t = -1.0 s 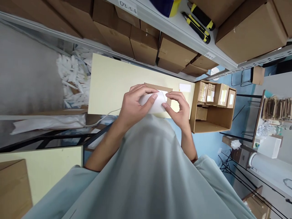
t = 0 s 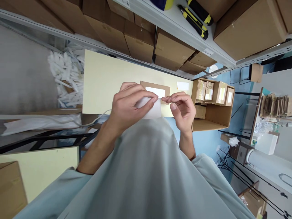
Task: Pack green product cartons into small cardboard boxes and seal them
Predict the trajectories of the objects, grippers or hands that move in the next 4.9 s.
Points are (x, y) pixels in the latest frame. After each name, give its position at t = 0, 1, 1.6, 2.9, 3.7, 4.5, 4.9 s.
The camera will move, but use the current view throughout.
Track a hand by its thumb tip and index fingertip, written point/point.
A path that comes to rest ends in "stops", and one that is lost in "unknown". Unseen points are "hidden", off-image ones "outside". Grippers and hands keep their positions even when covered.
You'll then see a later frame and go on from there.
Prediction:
white adhesive label with yellow mark: (152, 108) (151, 108) (151, 109) (151, 110) (156, 97) (165, 97) (158, 95)
left hand: (155, 97)/(156, 99) (157, 97)/(155, 99) (159, 101)/(156, 100) (156, 104)/(158, 101) (158, 100)/(154, 90) (163, 104)/(166, 101) (157, 105)/(161, 100)
right hand: (169, 105)/(171, 101) (165, 105)/(168, 100) (162, 105)/(168, 100) (162, 107)/(166, 102) (160, 102)/(163, 106) (160, 105)/(159, 104) (149, 106)/(153, 103)

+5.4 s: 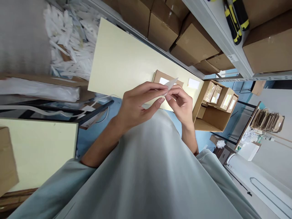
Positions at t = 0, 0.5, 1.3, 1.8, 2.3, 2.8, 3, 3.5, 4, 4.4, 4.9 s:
white adhesive label with yellow mark: (168, 87) (72, 64) outside (151, 85) (180, 97) (177, 98) (174, 97) (173, 94) (171, 91) (169, 89) (167, 88)
left hand: (166, 99)/(170, 95) (22, 54)/(47, 62) outside (144, 100)/(150, 99) (168, 105)/(175, 108) (164, 102)/(169, 103) (160, 96)/(160, 90) (160, 90)/(158, 88) (161, 88)/(159, 88) (159, 87)/(158, 86) (157, 86)/(155, 84)
right hand: (162, 95)/(163, 96) (97, 70)/(108, 74) unknown

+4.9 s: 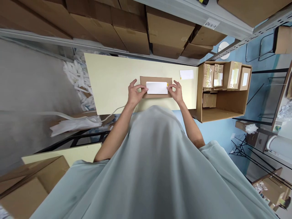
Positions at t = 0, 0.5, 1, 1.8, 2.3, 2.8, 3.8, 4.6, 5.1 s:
small taped brown cardboard box: (156, 87) (156, 87) (156, 87) (156, 87) (156, 87) (156, 87) (156, 87) (160, 93) (163, 101)
left hand: (147, 89)/(144, 89) (147, 90)/(145, 89) (147, 90)/(145, 89) (148, 90)/(146, 89) (150, 91)/(146, 88) (156, 91)/(154, 84) (159, 90)/(152, 82) (151, 98)/(143, 88) (153, 104)/(149, 98)
right hand: (166, 87)/(168, 89) (164, 85)/(167, 88) (164, 86)/(167, 89) (165, 85)/(167, 88) (163, 90)/(166, 87) (161, 87)/(161, 82) (158, 91)/(158, 83) (170, 101)/(174, 94) unknown

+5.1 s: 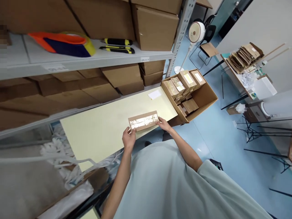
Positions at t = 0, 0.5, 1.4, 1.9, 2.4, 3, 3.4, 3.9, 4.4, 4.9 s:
small taped brown cardboard box: (144, 121) (169, 108) (177, 116) (174, 118) (178, 106) hidden hidden hidden hidden hidden
left hand: (135, 128)/(131, 126) (164, 108)/(157, 105) (174, 113)/(172, 111) (172, 116)/(171, 115) (182, 109)/(183, 108) (123, 172)/(116, 164) outside outside outside outside

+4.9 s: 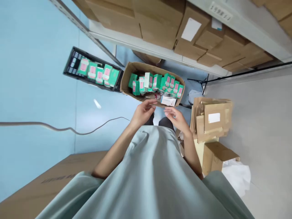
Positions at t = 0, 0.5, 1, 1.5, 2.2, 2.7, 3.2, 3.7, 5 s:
green and pink product carton: (148, 80) (148, 80) (146, 82) (146, 95) (159, 99) (190, 161) outside outside outside
left hand: (156, 108)/(157, 102) (138, 91)/(138, 90) (141, 87)/(143, 88) (140, 96)/(145, 97) (147, 102)/(154, 105) (173, 157)/(175, 154) outside outside outside
right hand: (163, 113)/(163, 110) (149, 89)/(149, 88) (143, 74)/(145, 72) (145, 87)/(145, 85) (162, 92)/(165, 89) (200, 177)/(204, 176) outside outside unknown

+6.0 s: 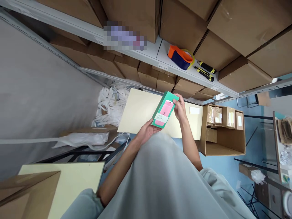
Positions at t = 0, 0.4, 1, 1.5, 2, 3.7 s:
green and pink product carton: (165, 110) (164, 112) (159, 112) (154, 112) (139, 124) (129, 103)
left hand: (155, 118)/(159, 120) (160, 127)/(158, 120) (149, 121)/(149, 120) (141, 119)/(141, 119) (130, 108)/(140, 110) (124, 113)/(122, 112)
right hand: (174, 98)/(172, 95) (166, 101)/(169, 98) (164, 103)/(164, 100) (158, 109)/(161, 104) (141, 144)/(138, 145) (130, 96)/(134, 94)

